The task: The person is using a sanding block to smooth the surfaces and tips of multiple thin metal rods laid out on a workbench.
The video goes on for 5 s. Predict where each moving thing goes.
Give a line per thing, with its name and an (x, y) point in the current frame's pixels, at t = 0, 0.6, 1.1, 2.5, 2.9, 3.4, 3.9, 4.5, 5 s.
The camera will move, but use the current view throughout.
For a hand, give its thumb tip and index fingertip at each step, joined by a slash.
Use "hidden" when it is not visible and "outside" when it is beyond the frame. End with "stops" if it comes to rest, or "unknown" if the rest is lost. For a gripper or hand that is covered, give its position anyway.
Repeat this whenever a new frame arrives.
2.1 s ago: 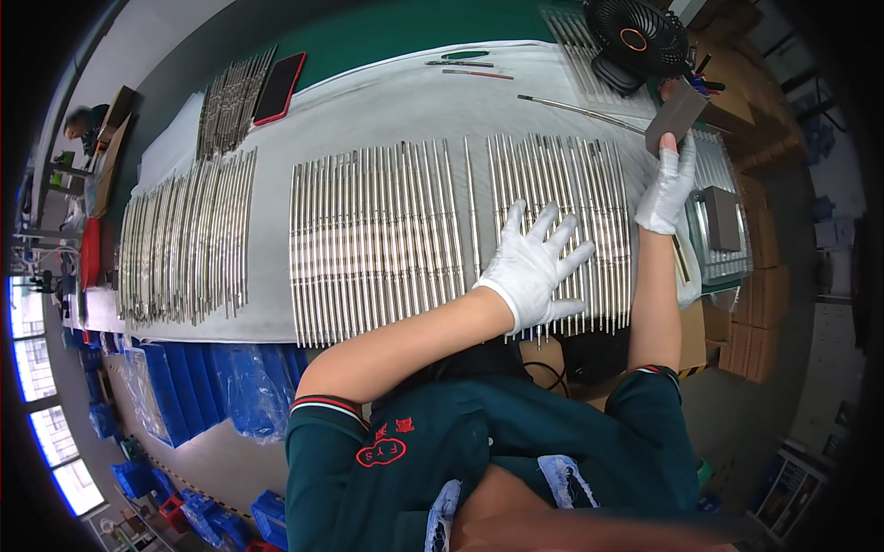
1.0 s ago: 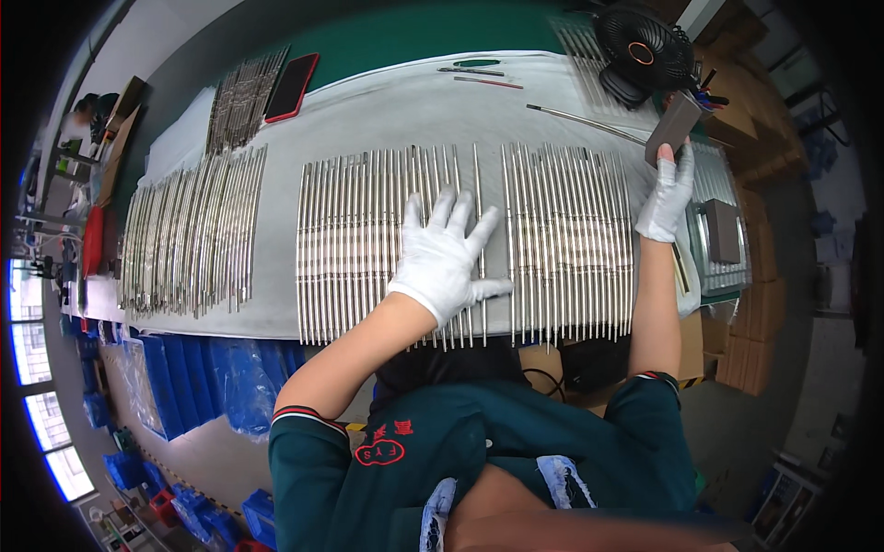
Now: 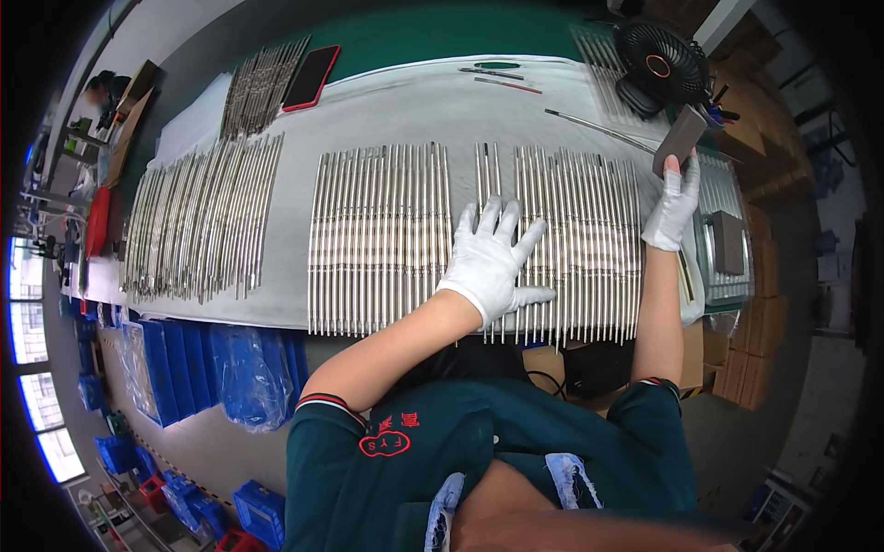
gray sanding block: (678, 141) (677, 139) (677, 140) (555, 138) (521, 141) (569, 120) (654, 137) stops
left hand: (551, 293)/(537, 215) (530, 289)/(517, 212) (513, 286)/(499, 210) (517, 285)/(504, 194) (522, 289)/(510, 195) (525, 287)/(511, 195) (560, 304)/(552, 215) (530, 298)/(521, 214) (531, 307)/(519, 224)
right hand: (666, 153)/(686, 142) (666, 154)/(686, 140) (665, 154)/(684, 140) (568, 173)/(553, 139) (545, 167)/(518, 145) (586, 156)/(575, 112) (640, 163)/(664, 136) stops

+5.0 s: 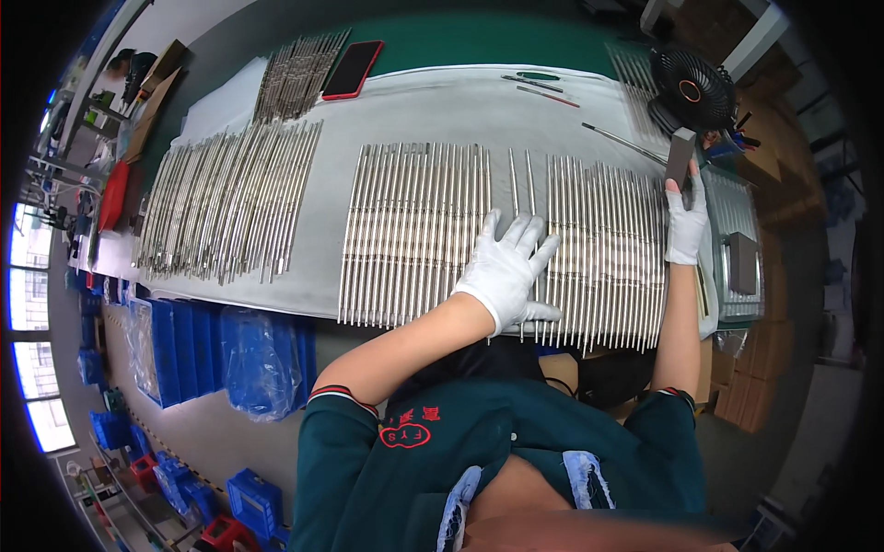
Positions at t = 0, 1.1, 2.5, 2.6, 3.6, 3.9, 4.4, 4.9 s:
row of thin metal rods: (508, 240) (495, 242) (480, 242) (481, 242) (484, 243) (483, 246) (490, 242) (491, 243)
left hand: (556, 313)/(551, 232) (516, 302)/(499, 224) (493, 311)/(473, 227) (494, 312)/(475, 228) (467, 300)/(439, 218) (484, 310)/(461, 224) (466, 301)/(436, 209) (445, 281)/(407, 209)

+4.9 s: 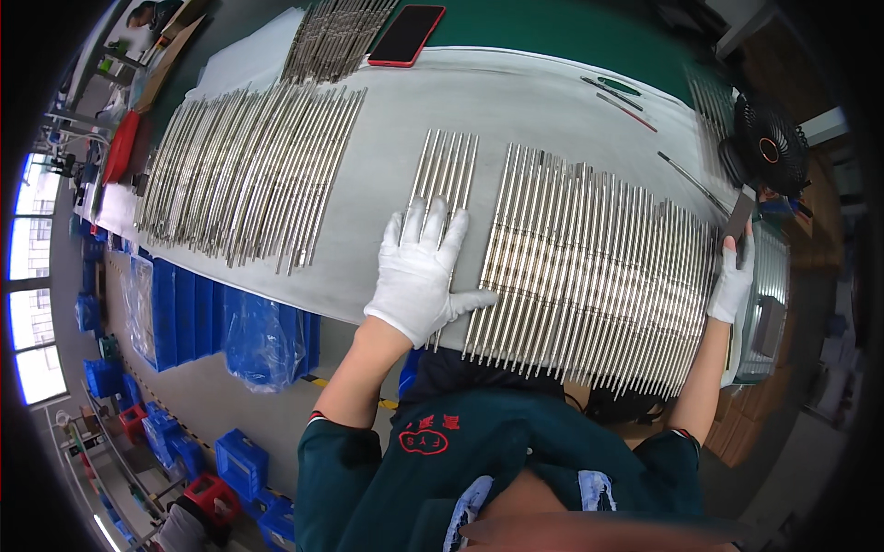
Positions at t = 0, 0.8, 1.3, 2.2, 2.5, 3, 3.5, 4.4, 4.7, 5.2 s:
row of thin metal rods: (541, 262) (560, 263) stops
left hand: (485, 293)/(455, 208) (524, 312)/(505, 220) (493, 299)/(472, 209) (469, 286)/(436, 205) (458, 275)/(413, 199) (492, 303)/(466, 216) (504, 313)/(480, 226) (495, 323)/(482, 230) (493, 316)/(467, 228) (516, 343)/(518, 253)

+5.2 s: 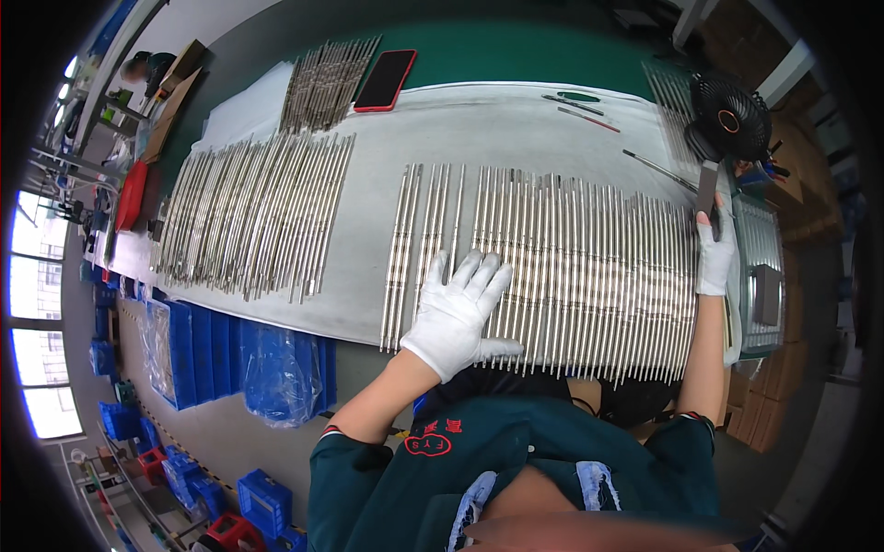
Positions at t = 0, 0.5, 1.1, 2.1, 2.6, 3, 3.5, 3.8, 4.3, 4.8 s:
left hand: (514, 349)/(504, 265) (502, 346)/(483, 262) (532, 376)/(541, 294) (539, 378)/(544, 296) (553, 382)/(560, 297) (564, 382)/(570, 296) (561, 370)/(563, 283) (562, 370)/(564, 286) (559, 371)/(569, 292) (542, 371)/(552, 290)

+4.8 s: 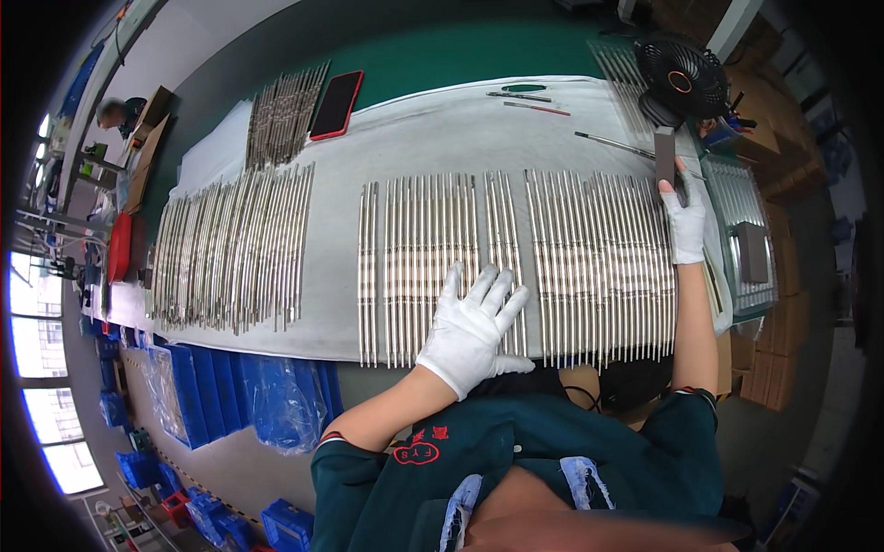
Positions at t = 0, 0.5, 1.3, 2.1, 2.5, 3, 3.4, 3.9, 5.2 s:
row of thin metal rods: (512, 266) (515, 266) (516, 266) (519, 266) (520, 267) (522, 266) (524, 265) (529, 265) (533, 266)
left hand: (526, 366)/(523, 285) (551, 365)/(551, 284) (570, 370)/(574, 285) unknown
right hand: (658, 181)/(674, 157) (658, 182)/(673, 157) (658, 181)/(672, 156) (657, 181)/(672, 157) (656, 180)/(671, 155) (655, 180)/(670, 154) (653, 179)/(670, 153) (672, 174)/(686, 152) (684, 171)/(684, 154)

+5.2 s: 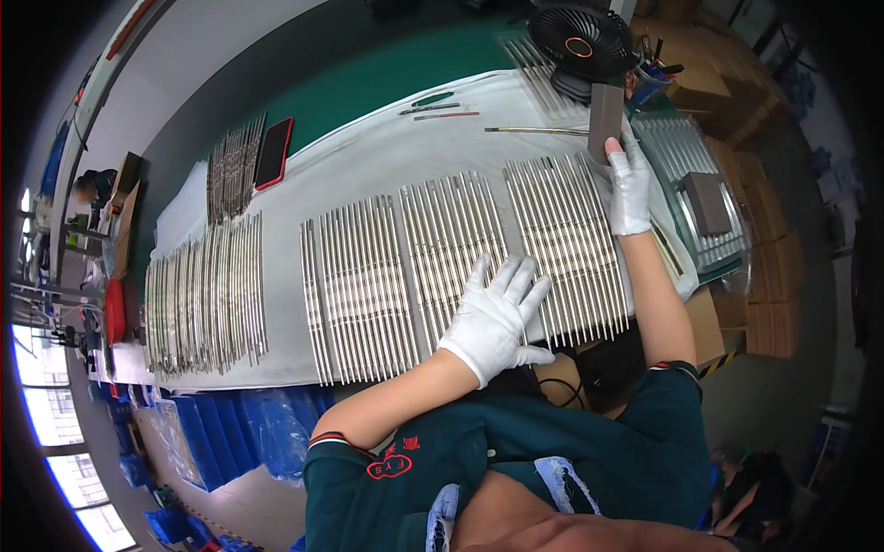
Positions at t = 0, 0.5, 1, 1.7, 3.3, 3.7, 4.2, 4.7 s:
left hand: (546, 357)/(537, 273) (541, 359)/(538, 277) (552, 357)/(551, 276) (561, 357)/(563, 277) (572, 337)/(574, 258) (571, 326)/(568, 246) (587, 344)/(593, 266) unknown

